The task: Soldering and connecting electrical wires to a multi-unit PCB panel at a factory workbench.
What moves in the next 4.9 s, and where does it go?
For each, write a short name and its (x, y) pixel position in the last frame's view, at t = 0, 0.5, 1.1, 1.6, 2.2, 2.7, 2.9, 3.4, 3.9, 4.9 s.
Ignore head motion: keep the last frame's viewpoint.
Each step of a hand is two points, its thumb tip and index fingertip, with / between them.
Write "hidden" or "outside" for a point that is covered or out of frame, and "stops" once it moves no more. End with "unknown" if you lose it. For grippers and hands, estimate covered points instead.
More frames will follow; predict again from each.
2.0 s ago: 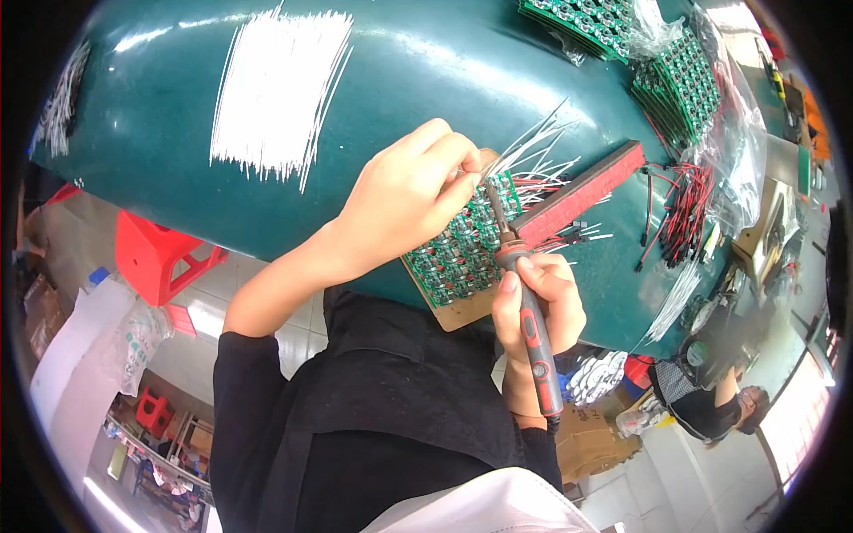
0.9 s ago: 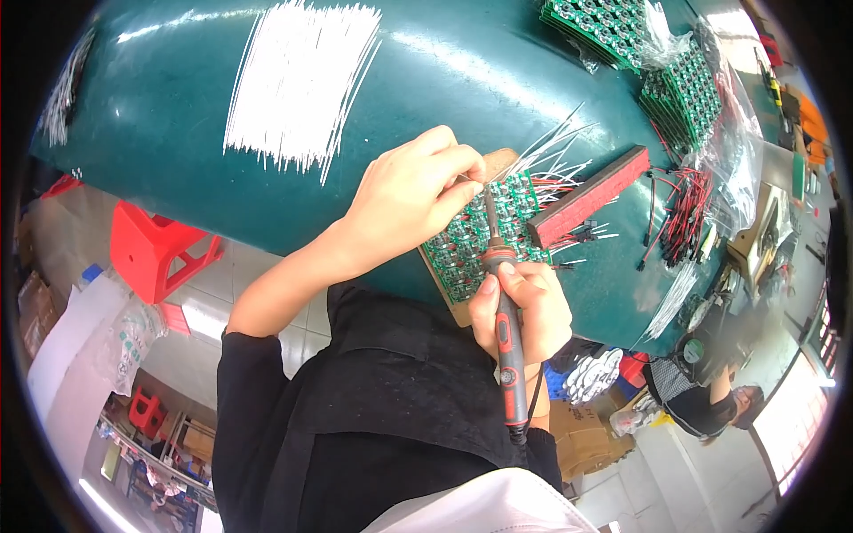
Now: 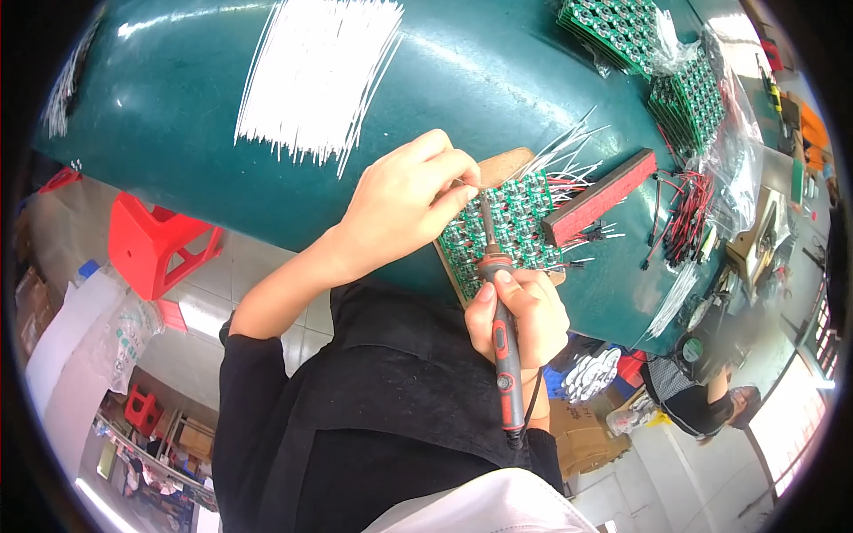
grey and red soldering iron: (503, 320) (512, 333) (493, 323) (485, 330) (466, 330) (468, 331) (483, 350) (448, 337) (482, 340) (599, 330)
green PCB panel with attached wires: (497, 236) (497, 236) (497, 236) (497, 236) (497, 236) (497, 236) (497, 236) (497, 236) (497, 236) (565, 238)
thin solder wire: (469, 185) (433, 181) (439, 189) (444, 196) (452, 199) (453, 193) (423, 191) (434, 206) (425, 178) hidden
left hand: (468, 190)/(468, 182) (441, 185)/(436, 179) unknown
right hand: (485, 281)/(500, 274) (495, 293)/(512, 288) (481, 275)/(494, 273) (471, 288)/(482, 282) (460, 289)/(467, 285) (459, 287)/(465, 281) (467, 313)/(483, 307) (439, 298)/(444, 292) (459, 305)/(477, 295) (553, 287)/(599, 305)

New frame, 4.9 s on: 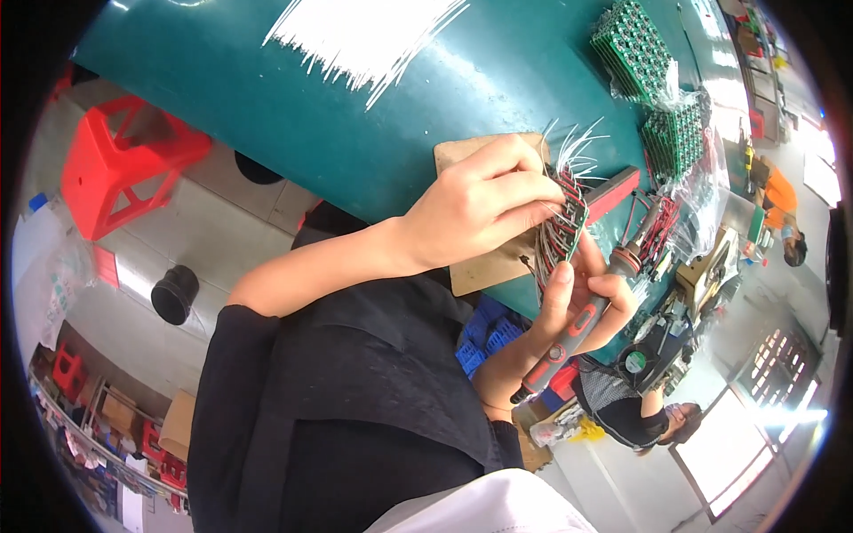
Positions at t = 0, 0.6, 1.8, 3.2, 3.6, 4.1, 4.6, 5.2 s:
grey and red soldering iron: (596, 304) (614, 313) (615, 316) (548, 286) (504, 265) (455, 233) (459, 233) (513, 282)
green PCB panel with attached wires: (566, 220) (584, 238) (588, 254) (540, 213) (513, 206) (491, 201) (489, 202) (501, 205)
left hand: (546, 210)/(560, 197) (540, 174)/(558, 160) (537, 223)/(561, 218) (504, 202)/(531, 188) (493, 146)/(503, 159) (479, 104)/(472, 89) (414, 176)/(415, 164) (419, 180)/(424, 177)
right hand: (557, 259)/(595, 282) (591, 281)/(621, 295) (588, 295)/(618, 305) (502, 258)/(523, 274) (470, 237)/(486, 248) (439, 232)/(440, 217) (439, 239)/(442, 220) (490, 277)/(494, 244)

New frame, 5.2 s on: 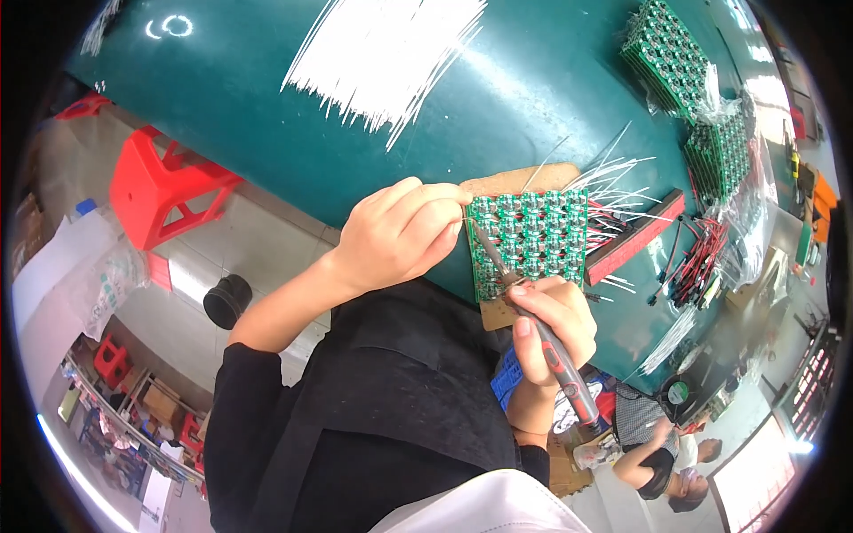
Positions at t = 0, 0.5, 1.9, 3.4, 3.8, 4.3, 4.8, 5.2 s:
grey and red soldering iron: (536, 324) (533, 312) (659, 358) (645, 368) stops
green PCB panel with attached wires: (528, 243) (528, 243) (644, 298) (631, 294) (631, 298) stops
left hand: (448, 215)/(450, 214) (451, 217)/(456, 206) (609, 258)/(626, 246) (587, 208)/(607, 203) (607, 154)/(627, 156) (565, 212)/(585, 208) (559, 206)/(566, 188) (585, 216)/(613, 213)
right hand: (513, 317)/(517, 285) (509, 305)/(508, 276) (643, 352)/(662, 353) (627, 359)/(645, 363) (631, 361)/(645, 366) stops

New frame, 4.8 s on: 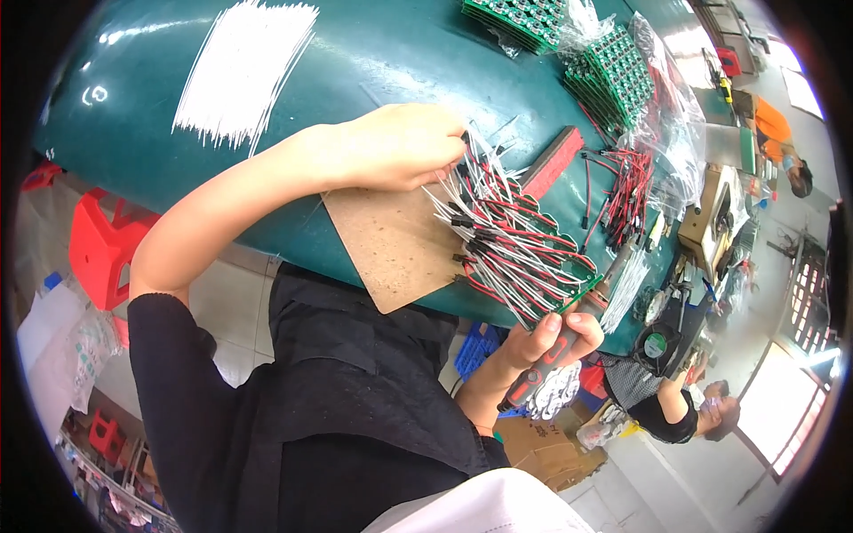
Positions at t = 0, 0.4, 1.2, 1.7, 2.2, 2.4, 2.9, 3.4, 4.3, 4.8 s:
grey and red soldering iron: (580, 320) (578, 324) (576, 325) (576, 325) (575, 326) (557, 325) (432, 301) (405, 238) (456, 259) (474, 253)
green PCB panel with attached wires: (536, 247) (539, 250) (546, 262) (546, 262) (542, 262) (517, 258) (405, 235) (387, 221) stops
single white wire: hidden (442, 177) (385, 167) (386, 165) (383, 168) (412, 132) hidden hidden hidden hidden
left hand: (437, 174)/(438, 154) (429, 163)/(451, 148) (505, 220)/(513, 209) (502, 223)/(512, 210) (505, 219)/(515, 208) (486, 210)/(497, 198) (407, 200)/(407, 157) (355, 165)/(354, 152) (360, 204)/(357, 199) (365, 204)/(363, 195)
right hand: (554, 316)/(577, 317) (553, 318)/(576, 322) (551, 317)/(576, 321) (551, 318)/(573, 324) (545, 320)/(570, 325) (514, 330)/(546, 332) (388, 307)/(414, 319) (384, 249)/(384, 237) (412, 274)/(422, 235) (448, 256)/(451, 216)

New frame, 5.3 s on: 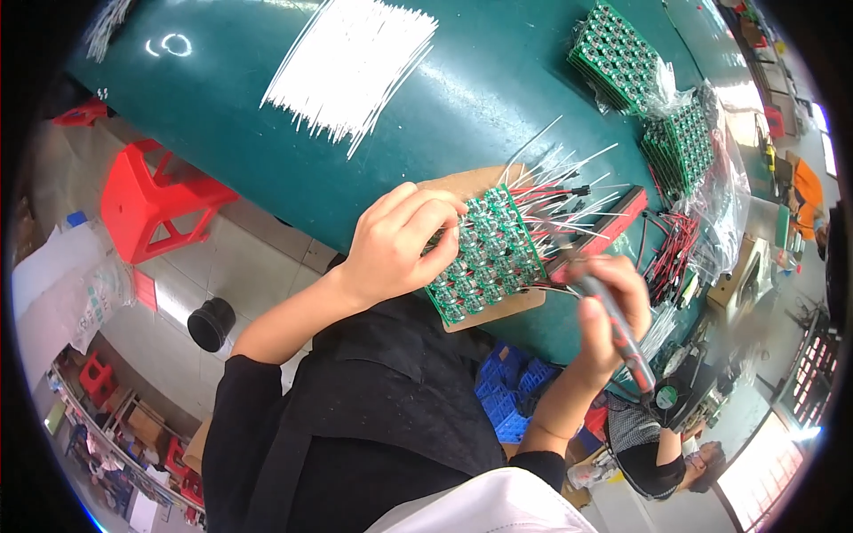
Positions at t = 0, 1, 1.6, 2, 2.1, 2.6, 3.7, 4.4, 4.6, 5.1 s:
grey and red soldering iron: (600, 298) hidden (583, 279) (631, 328) (649, 352) (566, 350) (527, 294) (544, 284) (554, 305) (556, 301)
green PCB panel with attached wires: (482, 253) (439, 204) (558, 204) (651, 227) (682, 241) (600, 225) (445, 201) (483, 182) (517, 193) (527, 184)
left hand: (450, 226)/(448, 223) (350, 144)/(354, 135) (519, 158)/(502, 142) (539, 211)/(539, 197) (551, 245)/(573, 246) (423, 177)/(437, 167) (347, 260)/(360, 241) (444, 292)/(452, 286) (485, 266)/(493, 257) (503, 256)/(502, 239)
right hand: (583, 301)/(593, 260) (598, 257)/(599, 255) (548, 263)/(559, 289) (636, 287)/(639, 304) (673, 289)/(674, 312) (566, 303)/(574, 307) (490, 271)/(498, 293) (489, 260)/(503, 277) (509, 261)/(524, 294) (516, 260)/(539, 284)

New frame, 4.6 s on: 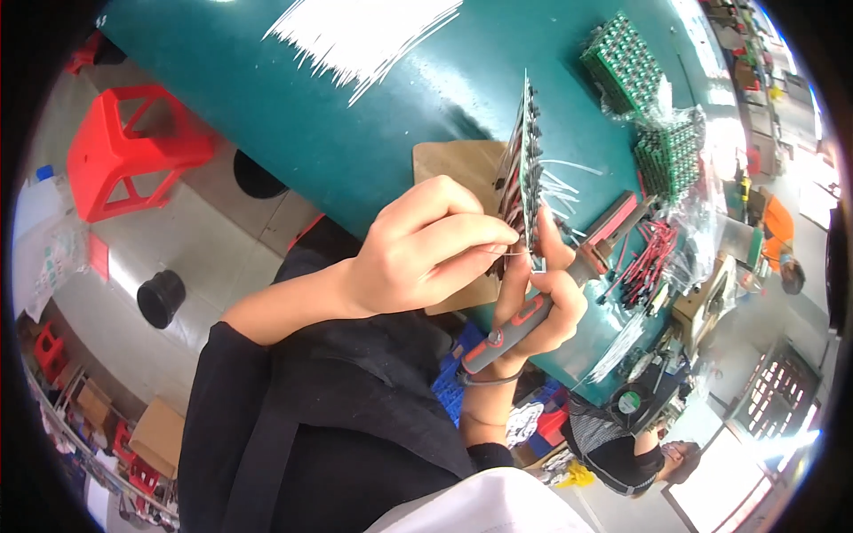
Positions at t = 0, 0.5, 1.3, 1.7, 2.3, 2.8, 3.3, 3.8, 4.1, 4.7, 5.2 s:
grey and red soldering iron: (553, 293) (557, 288) (587, 318) (559, 314) (597, 293) (500, 262) (511, 277) (513, 281) (516, 285) (544, 297) (540, 297)
green PCB panel with attached wires: (526, 173) (541, 165) (490, 151) (486, 147) (482, 147) (451, 179) (455, 181) (457, 180) (459, 182) (448, 183) (439, 184)
thin solder wire: (509, 253) hidden hidden hidden hidden hidden hidden hidden hidden (344, 214) (349, 223)
left hand: (487, 244)/(502, 233) (506, 236)/(509, 217) (444, 192)/(449, 180) (439, 188)/(446, 176) (439, 184)/(443, 174) (345, 160)/(362, 146) (383, 178)/(387, 169) (385, 179)/(387, 171) (389, 183)/(390, 174) (371, 175)/(370, 162) (367, 173)/(366, 162)
right hand: (510, 243)/(522, 280) (517, 243)/(541, 269) (564, 327)/(582, 293) (547, 294)/(555, 279) (575, 293)/(591, 278) (465, 261)/(475, 256) (468, 257)/(487, 276) (471, 258)/(485, 274) (471, 262)/(481, 281) (513, 274)/(524, 288) (509, 275)/(518, 289)

